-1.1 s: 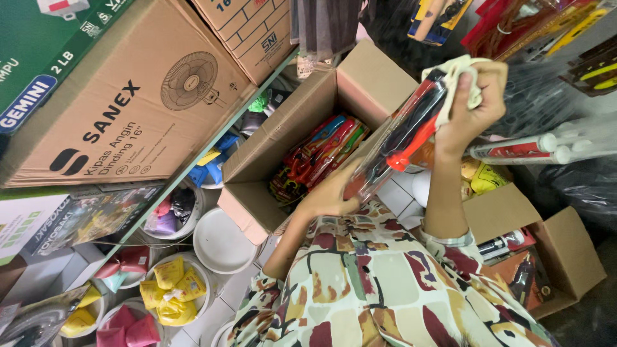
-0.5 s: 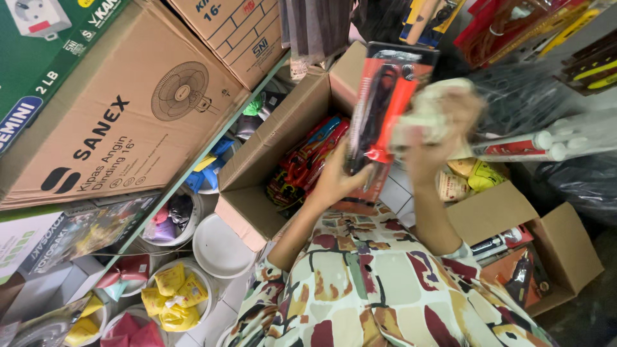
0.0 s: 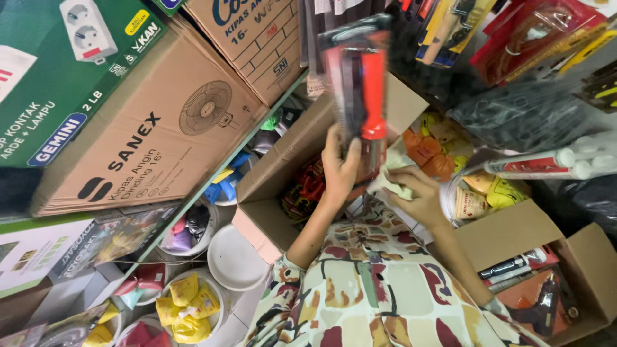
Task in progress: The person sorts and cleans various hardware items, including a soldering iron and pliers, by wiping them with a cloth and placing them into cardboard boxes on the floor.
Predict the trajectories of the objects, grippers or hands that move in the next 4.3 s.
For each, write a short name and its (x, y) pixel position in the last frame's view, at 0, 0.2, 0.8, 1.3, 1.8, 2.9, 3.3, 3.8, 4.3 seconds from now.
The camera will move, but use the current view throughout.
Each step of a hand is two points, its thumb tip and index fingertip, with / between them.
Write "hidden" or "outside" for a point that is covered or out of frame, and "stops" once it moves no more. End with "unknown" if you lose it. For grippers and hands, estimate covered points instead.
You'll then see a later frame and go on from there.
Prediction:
packaged red soldering iron on orange card: (359, 108) (378, 110) (383, 119) (333, 94) (314, 102) (398, 125) (411, 142) (394, 120) (395, 36)
pale yellow wiping cloth: (393, 176) (434, 174) (443, 111) (384, 133) (376, 151) (493, 111) (477, 98) (418, 117) (428, 63)
left hand: (358, 139)/(351, 120) (365, 134)/(363, 118) (362, 135)/(371, 121) (338, 128)/(336, 114) (313, 127)/(317, 111) (284, 145)/(288, 130) (378, 189)/(375, 160) (381, 164)/(372, 143) (388, 80)/(375, 62)
right hand: (388, 190)/(391, 177) (437, 177)/(442, 169) (460, 100)/(458, 97) (386, 128)/(394, 127) (367, 152)/(382, 137) (483, 104)/(487, 95) (463, 101)/(469, 91) (436, 124)/(435, 93) (445, 43)/(430, 33)

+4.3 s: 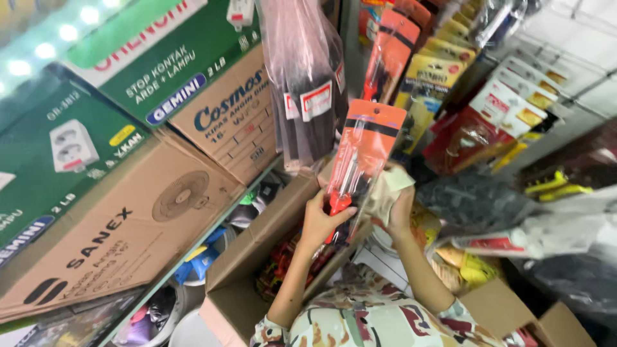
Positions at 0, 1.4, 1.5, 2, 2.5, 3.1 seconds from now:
packaged red soldering iron on orange card: (357, 172) (364, 110) (367, 109) (382, 71) (376, 96) hidden
pale yellow wiping cloth: (388, 193) (376, 139) (377, 140) (368, 123) (366, 137) (371, 228)
left hand: (352, 209)/(341, 190) (355, 145)/(347, 129) (356, 145)/(348, 129) (366, 114)/(353, 95) (362, 135)/(350, 110) (325, 279)/(313, 260)
right hand: (399, 179)/(387, 167) (373, 134)/(375, 126) (375, 134)/(376, 127) (358, 139)/(370, 108) (359, 156)/(368, 126) (352, 255)/(344, 239)

